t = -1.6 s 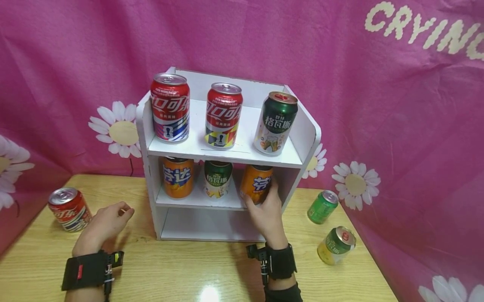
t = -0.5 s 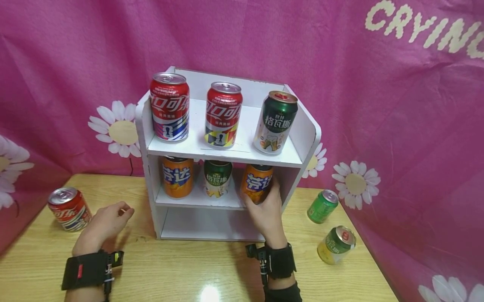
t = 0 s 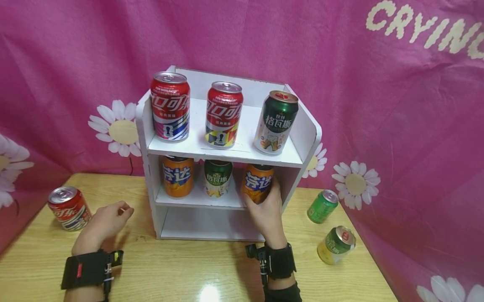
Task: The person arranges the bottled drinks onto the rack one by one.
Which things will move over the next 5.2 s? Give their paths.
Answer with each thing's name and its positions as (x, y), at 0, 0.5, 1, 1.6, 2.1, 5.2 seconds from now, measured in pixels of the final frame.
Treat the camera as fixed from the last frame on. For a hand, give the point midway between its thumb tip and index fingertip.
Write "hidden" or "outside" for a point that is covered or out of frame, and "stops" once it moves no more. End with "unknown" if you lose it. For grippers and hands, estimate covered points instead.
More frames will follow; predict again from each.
green and yellow kvass can: (336, 245) (336, 245) (336, 245) (336, 245) (336, 245) (321, 235)
right hand: (260, 182) (261, 182) (262, 182) (260, 214) (308, 219) (320, 221)

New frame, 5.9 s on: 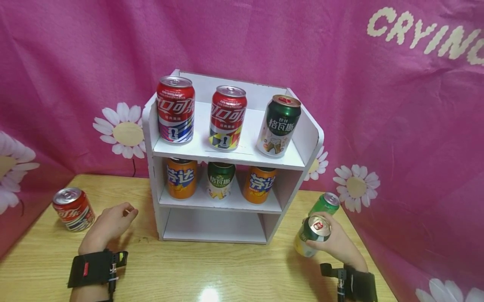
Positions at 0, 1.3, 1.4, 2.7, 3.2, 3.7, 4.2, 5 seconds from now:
green and yellow kvass can: (312, 236) (232, 240) (230, 238) (214, 225) (204, 223) stops
right hand: (308, 225) (231, 233) (228, 231) (213, 213) (203, 212) stops

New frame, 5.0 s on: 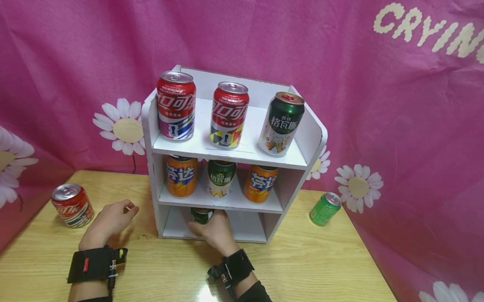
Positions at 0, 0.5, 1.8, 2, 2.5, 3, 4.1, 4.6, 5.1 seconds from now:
green and yellow kvass can: (201, 220) (201, 220) (198, 221) (197, 221) (194, 220) (187, 219) (181, 218) stops
right hand: (202, 208) (203, 210) (202, 213) (202, 213) (198, 216) (193, 213) (188, 211) (188, 212) (208, 224)

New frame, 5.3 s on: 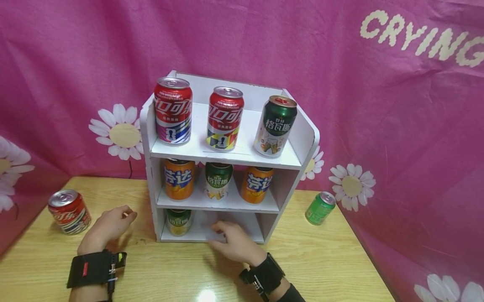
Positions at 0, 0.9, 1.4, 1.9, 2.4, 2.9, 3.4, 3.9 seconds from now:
red Coca-Cola can: (70, 212) (70, 212) (70, 212) (70, 211) (73, 211) (87, 196) (100, 192) (118, 196)
left hand: (144, 211) (141, 204) (94, 187) (79, 195) (85, 198) (97, 183) (114, 178) (135, 183)
right hand: (215, 232) (260, 246) stops

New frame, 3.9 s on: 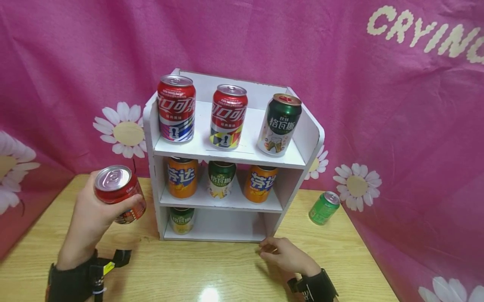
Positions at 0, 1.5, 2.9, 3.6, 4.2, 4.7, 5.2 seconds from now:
red Coca-Cola can: (121, 195) (226, 243) (222, 224) stops
left hand: (138, 181) (240, 238) (232, 216) (229, 214) (226, 214) stops

